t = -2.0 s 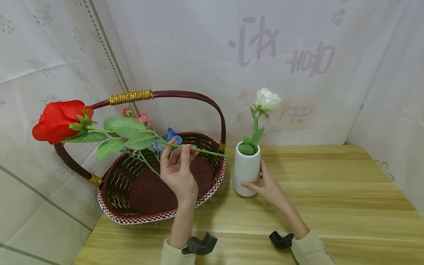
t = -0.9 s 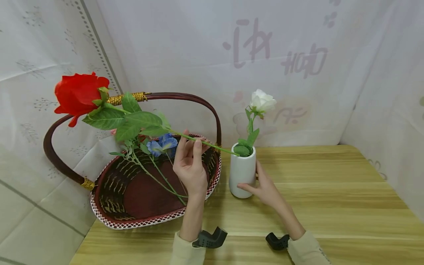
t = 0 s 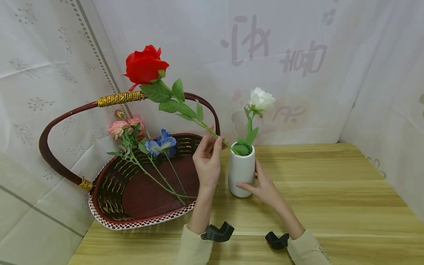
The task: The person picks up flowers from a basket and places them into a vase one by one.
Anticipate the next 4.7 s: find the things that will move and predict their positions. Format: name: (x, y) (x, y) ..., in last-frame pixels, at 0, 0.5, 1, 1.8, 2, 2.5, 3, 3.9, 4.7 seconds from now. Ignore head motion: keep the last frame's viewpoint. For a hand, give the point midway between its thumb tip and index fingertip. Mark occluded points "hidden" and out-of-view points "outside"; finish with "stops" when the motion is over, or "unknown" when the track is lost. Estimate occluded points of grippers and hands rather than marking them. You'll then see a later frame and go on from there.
large red rose with leafy stem: (174, 99) (195, 95) (198, 94) (199, 98) (198, 101) (200, 106) (205, 109) (217, 109) (235, 117)
left hand: (211, 132) (222, 135) (223, 135) (219, 134) (221, 136) (221, 137) (221, 138) (224, 137) (231, 139)

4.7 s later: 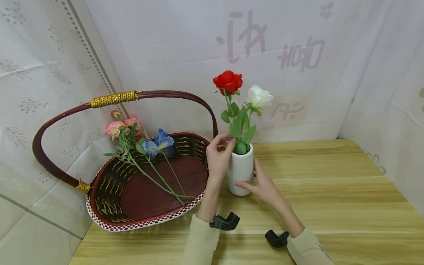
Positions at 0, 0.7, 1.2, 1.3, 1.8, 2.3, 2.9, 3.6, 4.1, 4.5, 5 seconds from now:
left hand: (229, 138) (228, 138) (230, 139) (230, 139) (227, 142) (223, 142) (214, 145) (197, 148) (182, 148) (172, 150) (157, 154)

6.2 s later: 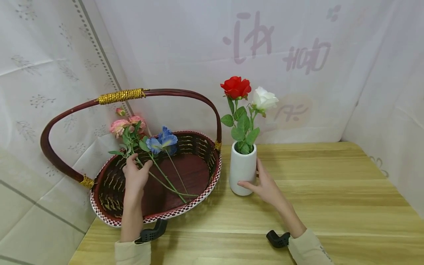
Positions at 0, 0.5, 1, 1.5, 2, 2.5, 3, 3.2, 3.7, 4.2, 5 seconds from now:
pink flower spray with bud: (132, 149) (132, 149) (133, 149) (134, 145) (132, 144) (130, 142) (128, 139) (124, 139) (128, 139) (133, 138) (132, 138)
left hand: (136, 158) (131, 163) (137, 165) (140, 163) (138, 160) (142, 155) (140, 151) (137, 151) (142, 149) (155, 149) (171, 153)

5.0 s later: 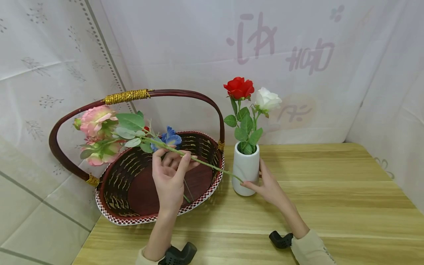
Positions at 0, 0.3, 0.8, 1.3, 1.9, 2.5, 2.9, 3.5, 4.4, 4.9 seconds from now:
pink flower spray with bud: (138, 137) (135, 139) (128, 144) (114, 137) (107, 131) (137, 118) (150, 109) (155, 98) (169, 87) (164, 88)
left hand: (175, 153) (181, 156) (184, 157) (170, 151) (162, 141) (183, 135) (197, 131) (198, 125) (206, 120) (199, 116)

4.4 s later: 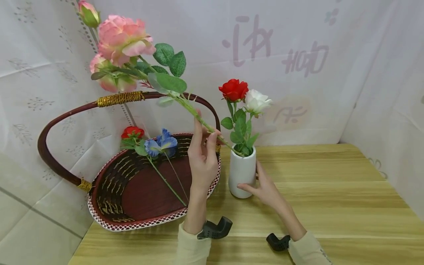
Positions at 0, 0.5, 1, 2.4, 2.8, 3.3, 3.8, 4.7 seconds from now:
pink flower spray with bud: (164, 88) (159, 89) (176, 86) (200, 98) (207, 101) (211, 104) (216, 107) (221, 110)
left hand: (201, 122) (195, 117) (207, 118) (222, 128) (221, 128) (219, 128) (223, 133) (228, 139)

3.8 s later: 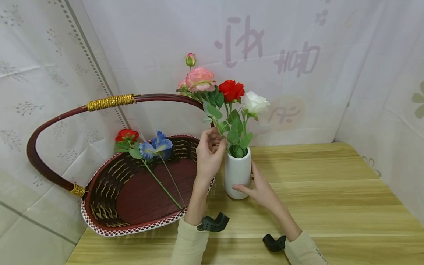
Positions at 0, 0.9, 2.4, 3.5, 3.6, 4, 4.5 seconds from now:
left hand: (217, 135) (222, 140) (218, 144) (188, 145) (186, 145) (174, 145) (151, 145)

